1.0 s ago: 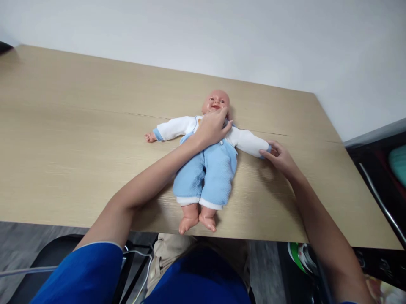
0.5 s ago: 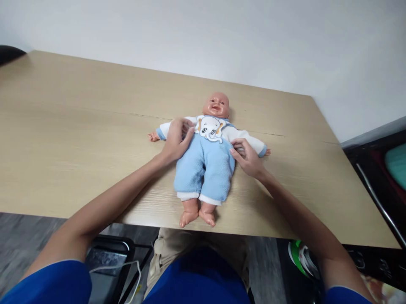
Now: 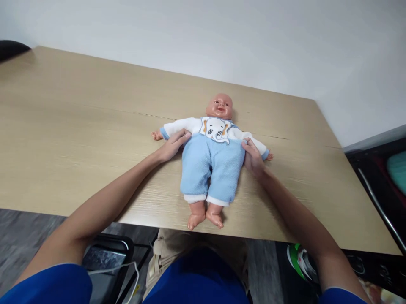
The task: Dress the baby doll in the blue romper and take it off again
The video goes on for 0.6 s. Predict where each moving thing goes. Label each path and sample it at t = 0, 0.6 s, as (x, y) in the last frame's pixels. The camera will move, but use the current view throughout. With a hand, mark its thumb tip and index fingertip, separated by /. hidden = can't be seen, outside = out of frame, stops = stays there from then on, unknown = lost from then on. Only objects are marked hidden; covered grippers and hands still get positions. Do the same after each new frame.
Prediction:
left hand: (193, 134)/(189, 141) (194, 132)/(187, 131)

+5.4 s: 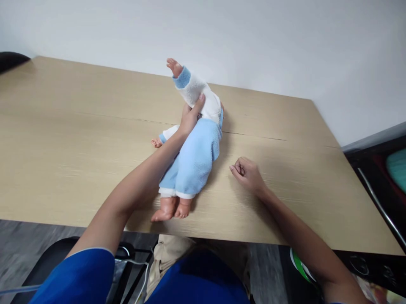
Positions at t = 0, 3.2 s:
baby doll in white clothes: (198, 135) (200, 293)
blue elephant romper: (197, 155) (231, 262)
left hand: (207, 91)/(211, 96) outside/(208, 303)
right hand: (232, 167)/(241, 172) outside

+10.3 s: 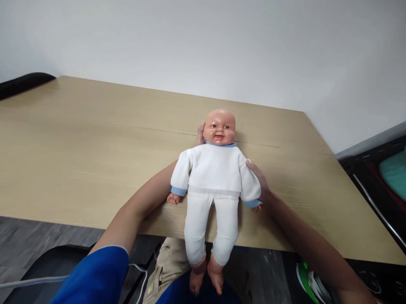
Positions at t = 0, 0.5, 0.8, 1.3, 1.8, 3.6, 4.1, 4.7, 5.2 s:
baby doll in white clothes: (214, 182) (215, 163) (212, 158) (210, 156) (210, 155) (211, 154) stops
right hand: (243, 160)/(234, 165) (242, 165)/(237, 166) (236, 170)/(239, 165) (237, 173)/(242, 165) stops

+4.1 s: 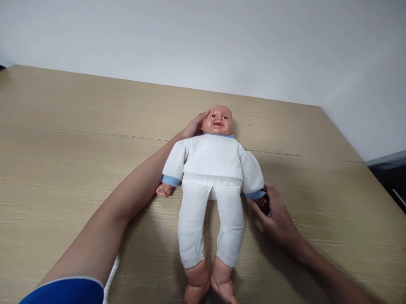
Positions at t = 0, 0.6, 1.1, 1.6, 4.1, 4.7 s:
baby doll in white clothes: (213, 172) (214, 170) (215, 173) (210, 185) stops
blue elephant romper: hidden hidden hidden outside hidden (259, 202)
left hand: (214, 106)/(225, 118) (212, 108)/(225, 120) (208, 108)/(203, 107) unknown
right hand: (249, 199)/(253, 184) (249, 198)/(252, 184) (249, 194)/(254, 180) (287, 279)/(302, 267) unknown

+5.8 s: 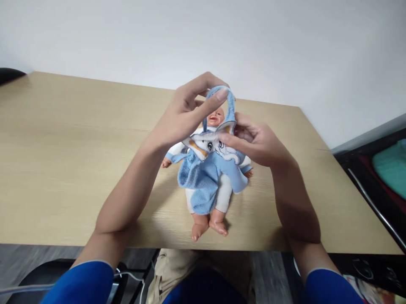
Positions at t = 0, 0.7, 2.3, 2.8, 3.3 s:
blue elephant romper: (211, 165) (217, 163) (225, 161) (232, 160) (227, 162)
left hand: (234, 90)/(226, 101) (231, 151)/(236, 129) (215, 152)/(218, 134) (204, 171)/(204, 151) (222, 154)/(217, 144)
right hand: (216, 141)/(215, 132) (245, 131)/(259, 90) (229, 167)/(221, 138) (228, 161)/(218, 140) (237, 185)/(211, 146)

